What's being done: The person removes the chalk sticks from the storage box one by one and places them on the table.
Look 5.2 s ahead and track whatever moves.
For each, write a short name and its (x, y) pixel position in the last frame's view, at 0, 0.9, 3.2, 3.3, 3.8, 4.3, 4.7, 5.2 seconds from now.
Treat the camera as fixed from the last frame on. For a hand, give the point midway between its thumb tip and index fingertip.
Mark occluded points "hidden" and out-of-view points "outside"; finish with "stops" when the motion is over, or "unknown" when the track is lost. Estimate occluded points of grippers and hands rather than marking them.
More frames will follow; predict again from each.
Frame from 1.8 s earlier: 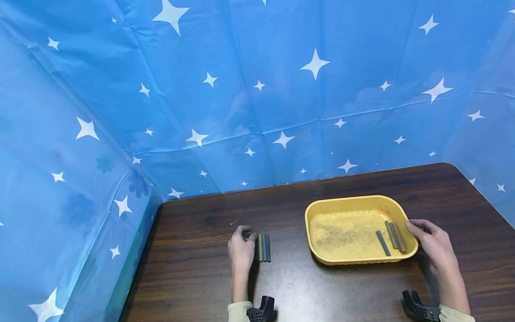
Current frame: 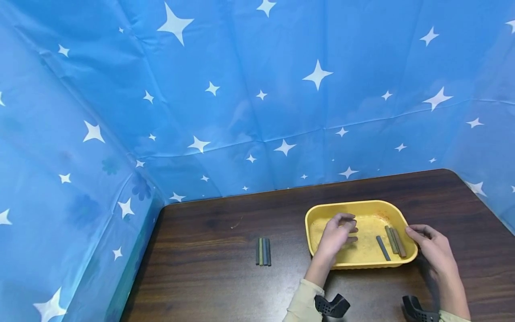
blue chalk stick: (383, 248) (383, 248) (391, 243) (390, 243) (374, 235) (347, 230) (324, 225) (284, 226)
left hand: (343, 215) (362, 223) (376, 231) (375, 230) (359, 220) (334, 216) (311, 212) (275, 213)

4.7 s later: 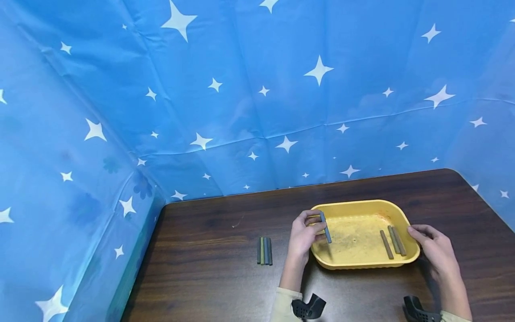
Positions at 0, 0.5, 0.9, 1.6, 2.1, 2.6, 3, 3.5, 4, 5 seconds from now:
blue chalk stick: (326, 227) (286, 227) (262, 237) (256, 249) stops
left hand: (314, 214) (276, 214) (254, 223) (250, 235) (249, 235) (250, 234) (252, 235) (260, 218) (289, 211) (342, 218)

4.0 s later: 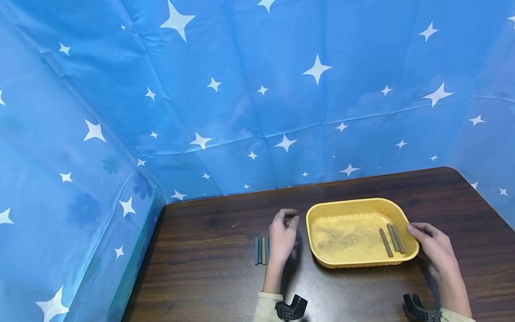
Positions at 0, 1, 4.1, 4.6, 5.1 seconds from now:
left hand: (289, 210) (341, 217) unknown

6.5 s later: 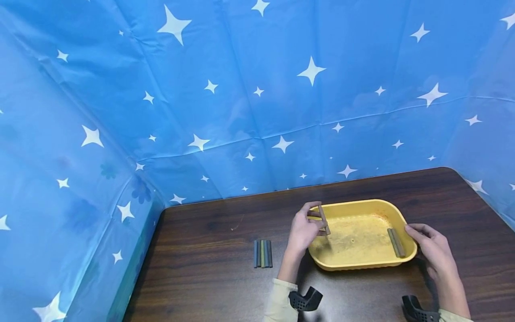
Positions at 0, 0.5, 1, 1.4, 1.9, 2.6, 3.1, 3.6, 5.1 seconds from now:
reddish-brown chalk stick: (324, 220) (283, 226) (256, 237) (248, 248) (252, 253) hidden hidden (252, 254) (252, 254)
left hand: (314, 209) (274, 215) (247, 225) (241, 235) (245, 240) (246, 229) (263, 213) (278, 203) (349, 214)

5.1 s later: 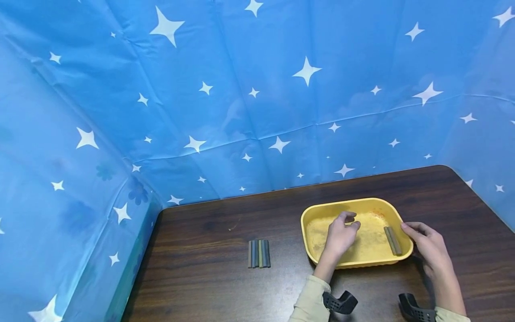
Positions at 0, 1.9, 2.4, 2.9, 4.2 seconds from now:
tan chalk stick: (395, 241) hidden (395, 242) (385, 243) (344, 223)

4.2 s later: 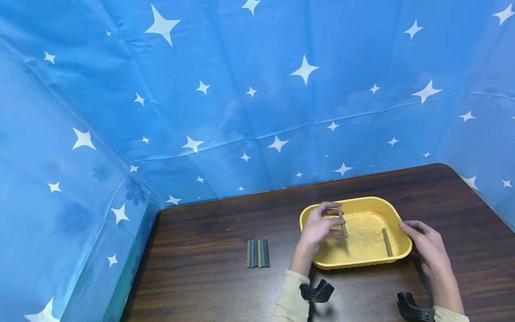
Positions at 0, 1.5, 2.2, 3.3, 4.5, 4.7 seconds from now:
tan chalk stick: (343, 223) (274, 233) (244, 245) (246, 254) stops
left hand: (332, 209) (265, 217) (238, 230) (239, 237) (258, 213) (274, 209)

